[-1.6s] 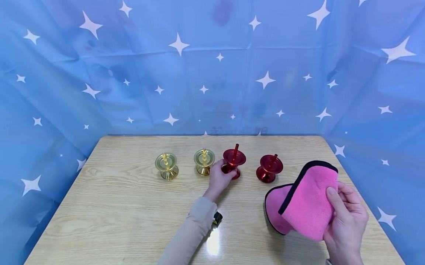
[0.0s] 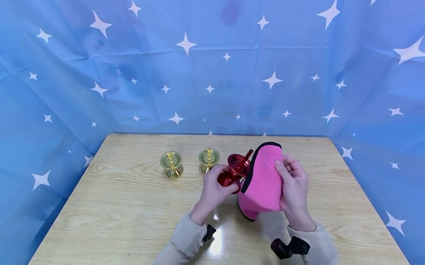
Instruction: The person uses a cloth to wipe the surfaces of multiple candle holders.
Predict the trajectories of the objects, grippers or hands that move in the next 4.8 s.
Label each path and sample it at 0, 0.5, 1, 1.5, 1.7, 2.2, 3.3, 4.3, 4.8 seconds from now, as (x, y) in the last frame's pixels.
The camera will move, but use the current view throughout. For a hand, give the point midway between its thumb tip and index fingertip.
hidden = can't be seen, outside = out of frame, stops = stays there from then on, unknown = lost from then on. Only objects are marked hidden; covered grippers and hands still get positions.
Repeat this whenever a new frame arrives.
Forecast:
pink cloth with black trim: (261, 183) (256, 189) (262, 193) (260, 198) (260, 197) (264, 194) (263, 192) (269, 190) (282, 180)
left hand: (241, 178) (242, 177) (242, 171) (245, 172) (245, 172) (247, 172) (244, 173) (244, 176) (239, 175)
right hand: (283, 159) (272, 162) (266, 166) (269, 167) (270, 166) (274, 163) (275, 161) (283, 159) (298, 157)

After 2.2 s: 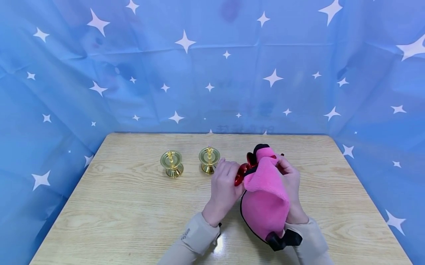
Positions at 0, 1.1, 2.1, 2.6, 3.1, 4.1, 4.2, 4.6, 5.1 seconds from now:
pink cloth with black trim: (265, 194) (264, 192) (269, 190) (283, 180) (260, 192) (267, 186) (268, 184) (268, 192) (265, 194)
left hand: (248, 172) (244, 173) (244, 176) (239, 175) (242, 174) (246, 180) stops
right hand: (274, 162) (275, 161) (284, 158) (299, 157) (265, 167) (274, 170) (275, 169) (272, 175) (271, 178)

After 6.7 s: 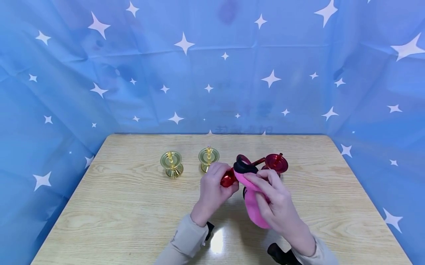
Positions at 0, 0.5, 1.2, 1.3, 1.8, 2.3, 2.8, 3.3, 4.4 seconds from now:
red candle holder: (230, 177) (237, 170) (233, 167) (234, 168) (238, 172) (233, 162) (230, 160) (239, 161) (234, 160)
pink cloth with black trim: (253, 197) (266, 193) (259, 197) (260, 192) (254, 196) (247, 198) (235, 203) stops
left hand: (239, 176) (238, 177) (234, 174) (236, 175) (237, 177) (241, 170) (235, 167) (241, 172) (237, 168)
right hand: (259, 182) (276, 172) (270, 177) (268, 173) (262, 179) (263, 171) (248, 177) (256, 173) (252, 176)

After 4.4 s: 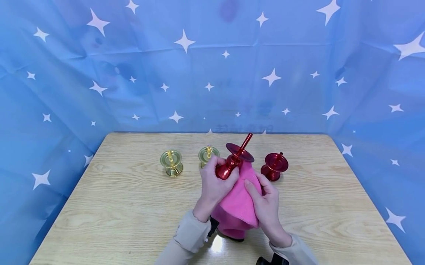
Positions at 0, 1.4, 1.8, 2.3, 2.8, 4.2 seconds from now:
pink cloth with black trim: (238, 203) (246, 203) (248, 203) (252, 204) (251, 199) (268, 203)
right hand: (252, 176) (254, 176) (255, 175) (255, 174) (251, 181) (278, 183)

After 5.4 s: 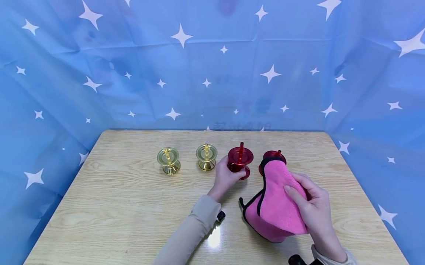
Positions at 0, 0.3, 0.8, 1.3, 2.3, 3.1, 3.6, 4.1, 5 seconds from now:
left hand: (247, 164) (248, 162) (246, 164) (245, 161) (239, 168) (217, 173) (211, 163) (212, 162) (212, 158)

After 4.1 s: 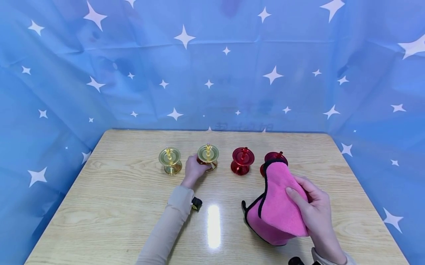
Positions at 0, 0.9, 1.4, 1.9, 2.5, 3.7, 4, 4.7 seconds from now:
gold candle holder: (208, 155) (206, 152) (209, 154) (208, 153) (213, 156) (224, 169) (228, 173) (228, 170)
pink cloth with black trim: (278, 204) (277, 205) (277, 204) (275, 204) (274, 203) (257, 198) (255, 196) (249, 193)
left hand: (213, 163) (214, 159) (215, 160) (215, 160) (220, 163) (227, 177) stops

